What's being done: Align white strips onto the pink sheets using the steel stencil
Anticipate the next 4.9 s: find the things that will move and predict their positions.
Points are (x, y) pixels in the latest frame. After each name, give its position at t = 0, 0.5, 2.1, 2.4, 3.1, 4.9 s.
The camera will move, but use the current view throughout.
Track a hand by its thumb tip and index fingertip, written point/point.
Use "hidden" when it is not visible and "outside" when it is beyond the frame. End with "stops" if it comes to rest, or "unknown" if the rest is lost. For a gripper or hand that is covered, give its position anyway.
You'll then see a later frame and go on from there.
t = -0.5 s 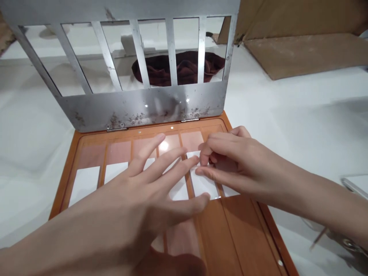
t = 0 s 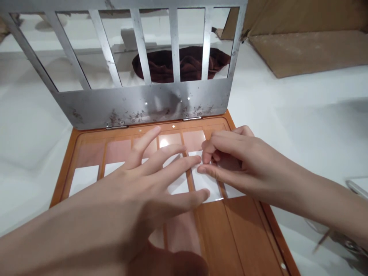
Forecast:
left hand: (176, 225)/(207, 192) (185, 230)/(208, 201) (185, 224)/(196, 191) (183, 218)/(193, 191) (191, 218)/(201, 194) (189, 245)/(205, 203)
right hand: (199, 163)/(209, 169) (199, 158)/(210, 159) (217, 142)/(198, 143) (216, 142)/(198, 145) (214, 147)/(190, 148) (207, 167)/(208, 179)

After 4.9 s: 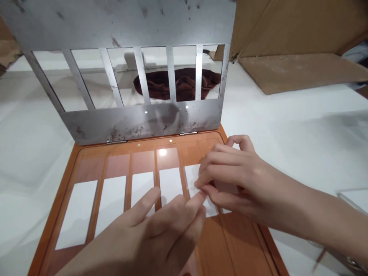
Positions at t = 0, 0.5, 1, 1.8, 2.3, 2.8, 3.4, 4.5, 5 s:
left hand: (187, 266)/(202, 218) (192, 258)/(200, 218) (186, 253)/(198, 219) stops
right hand: (203, 182)/(204, 194) (205, 183)/(205, 196) (204, 183)/(204, 195) (203, 181)/(203, 195) (204, 181)/(203, 194) (211, 188)/(206, 201) (211, 181)/(205, 190) (240, 141)/(214, 141) (212, 191)/(221, 206)

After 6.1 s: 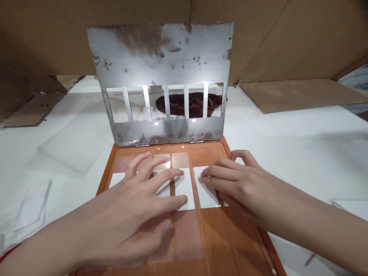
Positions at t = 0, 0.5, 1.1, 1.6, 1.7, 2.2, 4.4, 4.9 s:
translucent pink film sheet: (207, 190) (206, 190) (205, 194) (205, 197) stops
left hand: (170, 217)/(190, 209) (169, 211)/(186, 209) (165, 227)/(176, 224) (169, 238)/(184, 224) (170, 237)/(182, 222) (156, 230)/(183, 219) unknown
right hand: (223, 183)/(209, 199) (218, 182)/(211, 199) (181, 220)/(195, 207) (178, 181)/(191, 185) (177, 192)/(192, 190) (180, 178)/(188, 185) (197, 186)/(193, 198) (196, 176)/(190, 189)

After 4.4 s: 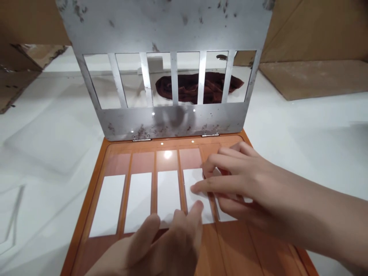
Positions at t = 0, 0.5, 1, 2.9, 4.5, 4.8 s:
right hand: (214, 192)/(209, 207) (215, 181)/(205, 197) (214, 165)/(188, 161) (202, 191)/(204, 199) (203, 187)/(205, 199) (208, 204)/(204, 213)

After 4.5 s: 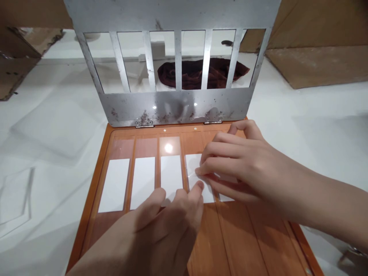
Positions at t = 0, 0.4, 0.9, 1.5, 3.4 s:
translucent pink film sheet: (198, 178) (197, 178) (197, 177) (197, 173) (191, 184)
left hand: (173, 227)/(198, 201) (173, 246)/(195, 208) (168, 251)/(183, 203) (167, 260)/(194, 213) unknown
right hand: (204, 170)/(206, 181) (208, 184)/(205, 193) (205, 176)/(195, 183) (214, 195)/(204, 215) (214, 186)/(205, 203)

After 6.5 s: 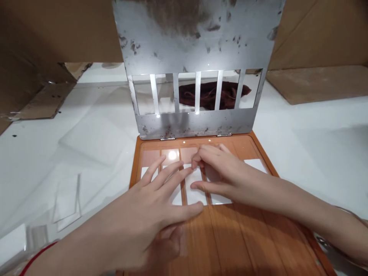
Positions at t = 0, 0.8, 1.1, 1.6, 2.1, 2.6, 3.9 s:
left hand: (172, 225)/(202, 211) (179, 227)/(200, 213) (182, 225)/(204, 213) (182, 222)/(207, 211) (180, 222)/(205, 213) stops
right hand: (189, 185)/(197, 175) (201, 179)/(191, 188) (210, 179)/(212, 181) (206, 186)/(209, 179) (205, 182)/(207, 178) (205, 184)/(206, 177) (198, 189)/(187, 189)

